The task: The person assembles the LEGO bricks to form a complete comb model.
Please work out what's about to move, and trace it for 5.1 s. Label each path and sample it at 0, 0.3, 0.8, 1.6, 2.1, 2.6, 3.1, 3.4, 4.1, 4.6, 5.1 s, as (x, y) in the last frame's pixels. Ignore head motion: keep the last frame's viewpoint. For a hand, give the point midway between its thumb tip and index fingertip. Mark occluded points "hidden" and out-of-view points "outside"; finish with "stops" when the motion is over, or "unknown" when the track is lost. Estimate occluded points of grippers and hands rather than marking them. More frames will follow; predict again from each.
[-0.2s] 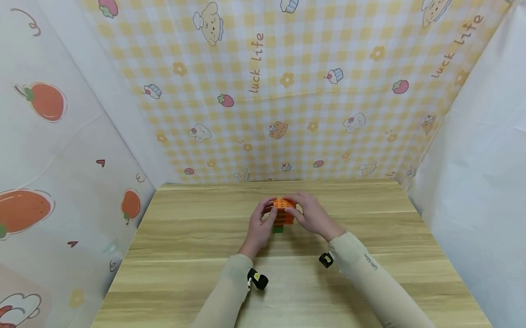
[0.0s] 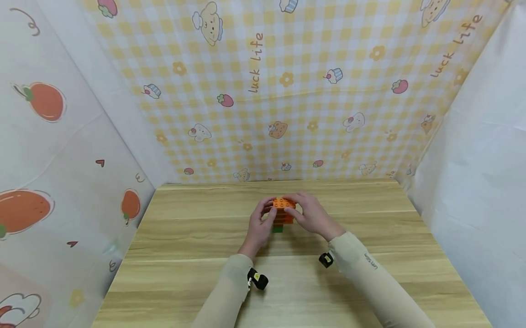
right hand: (280, 204) (280, 204) (280, 204) (281, 203) (282, 205) (283, 213) (284, 214) (284, 214) (287, 204) (286, 204) (284, 208)

